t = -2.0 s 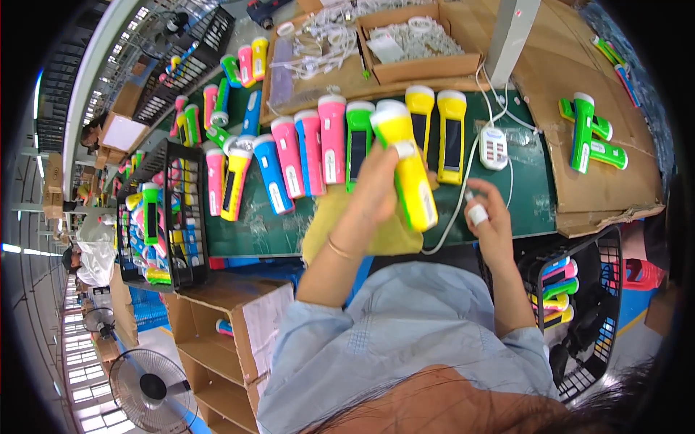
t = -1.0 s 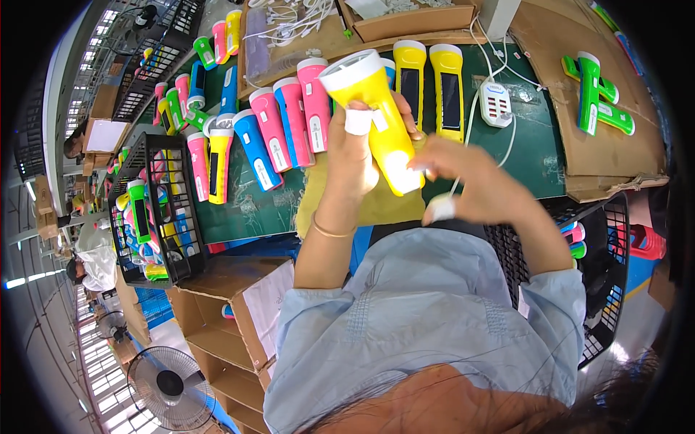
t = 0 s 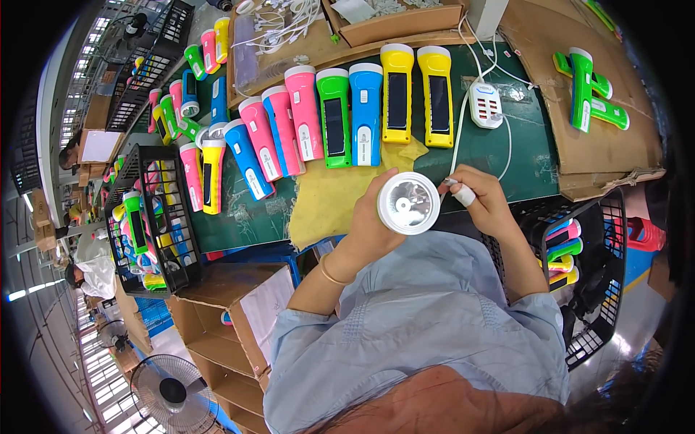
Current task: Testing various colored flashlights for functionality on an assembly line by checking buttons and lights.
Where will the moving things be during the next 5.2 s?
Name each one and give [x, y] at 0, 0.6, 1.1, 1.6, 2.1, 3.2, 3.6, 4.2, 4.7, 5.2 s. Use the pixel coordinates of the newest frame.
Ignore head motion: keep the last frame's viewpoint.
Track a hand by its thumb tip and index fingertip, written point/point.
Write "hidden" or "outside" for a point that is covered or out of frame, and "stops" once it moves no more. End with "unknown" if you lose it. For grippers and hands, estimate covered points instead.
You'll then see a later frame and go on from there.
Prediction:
yellow and green flashlight: [408, 204] [395, 179] [371, 164] [386, 172] [381, 160] [387, 143] [383, 135] [617, 136] [614, 166] [614, 166]
green and blue flashlight: [189, 92] [189, 92] [189, 92] [189, 92] [189, 92] [189, 92] [189, 92] [189, 84] [361, 180] [390, 188]
white charging cable: [453, 171] [437, 209] [439, 207] [435, 213] [434, 212] [429, 221] [437, 219] [476, 176] [453, 212] [460, 163]
left hand: [418, 216]/[396, 172] [424, 196]/[395, 152] [400, 167]/[356, 127] [320, 135]/[387, 124] [311, 115]/[378, 105] [343, 101]/[360, 91] [355, 95]/[355, 77] [207, 95]/[182, 101] [343, 174]/[346, 117] [410, 202]/[407, 156]
right hand: [452, 188]/[445, 187] [426, 188]/[436, 192] [440, 185]/[441, 189] [402, 198]/[392, 177] [399, 184]/[391, 172] [395, 189]/[406, 155] [401, 183]/[403, 150] [607, 147]/[613, 151] [446, 149]/[402, 157] [408, 216]/[411, 174]

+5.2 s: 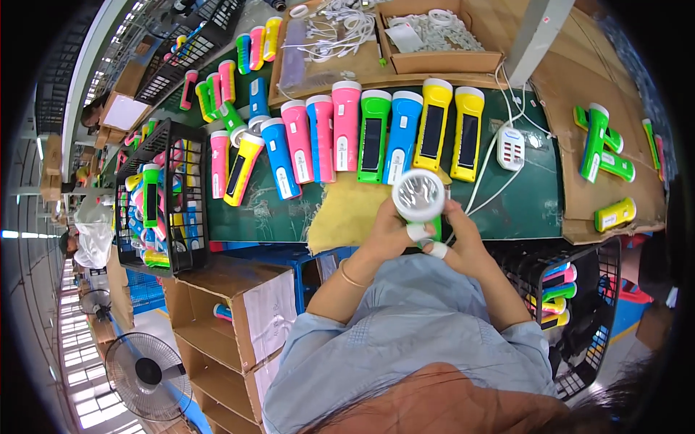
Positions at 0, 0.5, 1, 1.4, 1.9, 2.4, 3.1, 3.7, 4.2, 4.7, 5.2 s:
green and blue flashlight: [421, 212] [418, 191] [386, 130] [414, 154] [412, 165] [409, 181] [425, 243] [423, 209] [425, 201] [430, 200] [426, 196]
white charging cable: [471, 203] [447, 238] [455, 232] [454, 236] [449, 239] [461, 215] [451, 235] [438, 250] [434, 251] [463, 208] [434, 251]
left hand: [434, 228]/[434, 188] [416, 154]/[437, 150] [412, 121]/[342, 80] [405, 121]/[424, 122] [396, 153]/[420, 134] [370, 149]/[406, 146] [425, 260]/[414, 209] [440, 230]/[417, 181] [440, 216]/[407, 169] [425, 187]/[421, 167] [374, 154]/[428, 162]
right hand: [426, 242]/[435, 204] [467, 214]/[464, 207] [477, 198]/[471, 192] [450, 188]/[450, 178] [429, 245]/[426, 221] [432, 265]/[425, 257] [464, 213]/[456, 212] [445, 222]/[452, 227] [441, 211]/[450, 215] [451, 226]/[443, 199] [422, 222]/[416, 200]

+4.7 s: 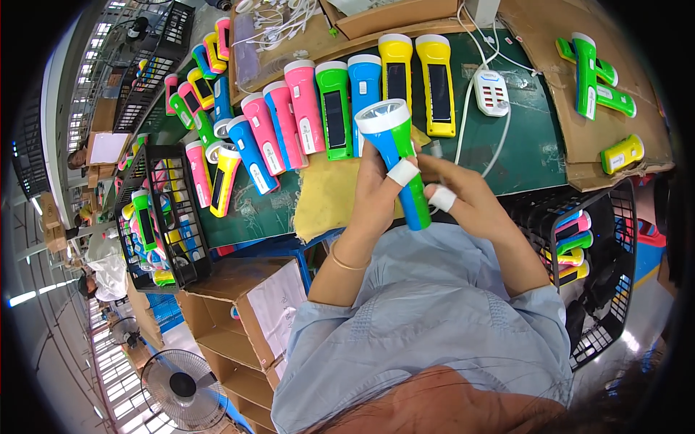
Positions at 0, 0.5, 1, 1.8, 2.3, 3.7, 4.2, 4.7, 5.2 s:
green and blue flashlight: [395, 163] [391, 158] [382, 143] [575, 78] [586, 66] [586, 66] hidden hidden hidden
pink and yellow flashlight: [201, 87] [201, 87] [201, 87] [201, 87] [200, 83] [379, 145] [334, 92] [320, 79] [358, 124]
white charging cable: [456, 161] [433, 211] [461, 142] [473, 155] [473, 155] [446, 196] [451, 189] [455, 184] [442, 201]
left hand: [394, 148]/[389, 126] [330, 124]/[395, 119] [305, 126]/[351, 102] [241, 82]/[220, 81] [212, 92]/[198, 98] [364, 109]/[395, 101] [362, 76]/[317, 59] [332, 63]/[304, 59] [335, 97]/[364, 84]
right hand: [436, 185]/[423, 156] [403, 185]/[395, 162] [416, 174]/[425, 144] [582, 98]/[572, 92] [540, 100]/[538, 78] [449, 168]/[440, 156] [461, 146]/[452, 128] [432, 139]/[426, 132] [412, 169]/[403, 161]

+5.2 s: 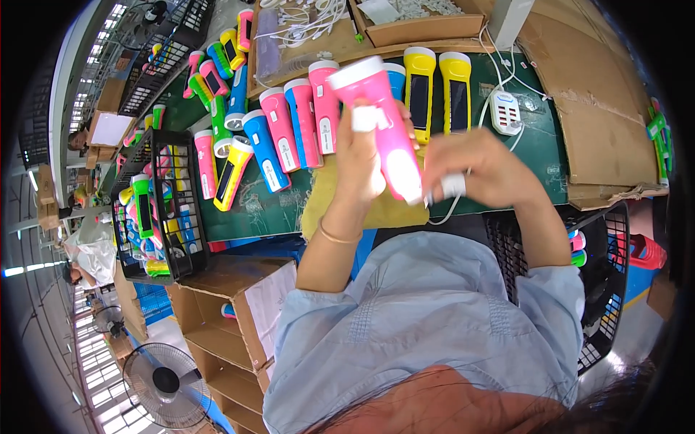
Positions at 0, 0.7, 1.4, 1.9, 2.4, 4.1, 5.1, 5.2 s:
pink and yellow flashlight: [382, 130] [427, 229] [411, 167] [414, 167] [418, 156] [427, 143] [604, 97] [604, 97]
white charging cable: [450, 213] [467, 169] [446, 217] [443, 219] [438, 222] [434, 225] [478, 169] [478, 169]
left hand: [367, 101]/[390, 92] [440, 220]/[440, 190] [430, 188]/[409, 148] [439, 183]/[409, 146] [440, 175]/[403, 128] [352, 110]/[413, 101] [226, 74]/[209, 77] [225, 71]/[210, 74]
right hand: [430, 178]/[423, 170] [417, 207]/[418, 175] [456, 192]/[458, 196] [443, 185]/[448, 188] [441, 165]/[453, 172] [435, 180]/[453, 147] [586, 145]/[592, 133] [567, 135]/[569, 120]

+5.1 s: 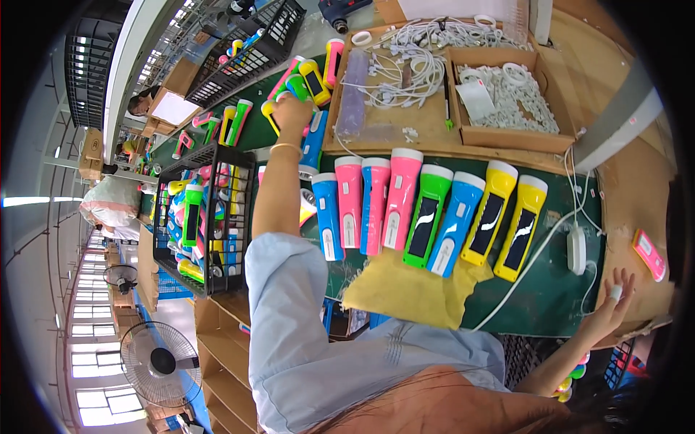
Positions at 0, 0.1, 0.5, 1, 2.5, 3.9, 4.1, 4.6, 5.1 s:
green and blue flashlight: [296, 89] [296, 86] [298, 80] [528, 279] [456, 225] [454, 293] [457, 325] [445, 339] [458, 314]
white charging cable: [519, 282] [519, 282] [511, 290] [478, 326] [488, 309] [502, 293] [511, 277] [473, 317] [470, 325]
left hand: [306, 103]/[288, 100] [305, 99]/[289, 96] [307, 92]/[294, 90] [475, 299]/[471, 258] [476, 196]/[461, 172] [402, 237]/[460, 237] [454, 345]/[485, 301] [431, 317]/[480, 278] [469, 314]/[464, 260]
right hand: [620, 287]/[630, 273] [607, 277]/[615, 259] [576, 254]/[574, 236] [499, 281]/[511, 244] [509, 286]/[509, 280] [455, 351]/[460, 339] [452, 322]/[474, 295] [492, 314]/[487, 312] [489, 329]/[489, 332]

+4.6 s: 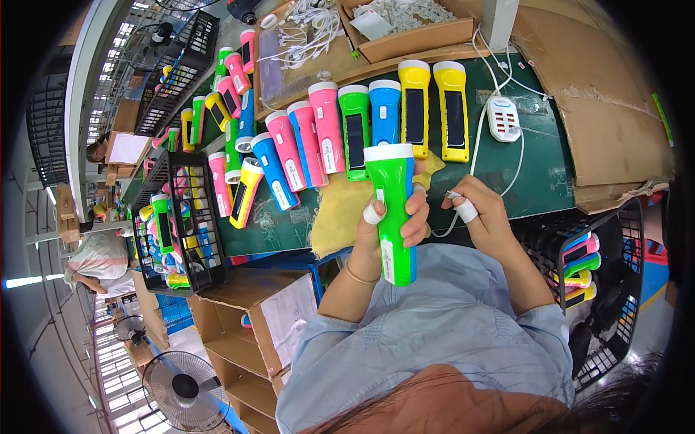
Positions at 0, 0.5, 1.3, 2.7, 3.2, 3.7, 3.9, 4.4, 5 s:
green and blue flashlight: [394, 213] [407, 194] [408, 177] [409, 169] [408, 177] [402, 169] [400, 169] [388, 187] [410, 228]
white charging cable: [451, 226] [449, 232] [446, 232] [473, 182] [447, 229] [450, 229] [449, 226] [455, 218] [455, 207]
left hand: [380, 206]/[422, 162] [430, 204]/[405, 157] [432, 192]/[385, 149] [388, 162]/[405, 127] [348, 146]/[409, 142] [353, 133]/[386, 121] [346, 127]/[390, 116] [411, 200]/[389, 169] [430, 259]/[414, 243]
right hand: [456, 198]/[452, 200] [453, 206]/[458, 214] [432, 192]/[444, 196] [421, 211]/[433, 190] [421, 194]/[411, 177] [412, 174]/[402, 175] [420, 178]/[405, 186] [451, 190]/[449, 166] [390, 224]/[403, 197]

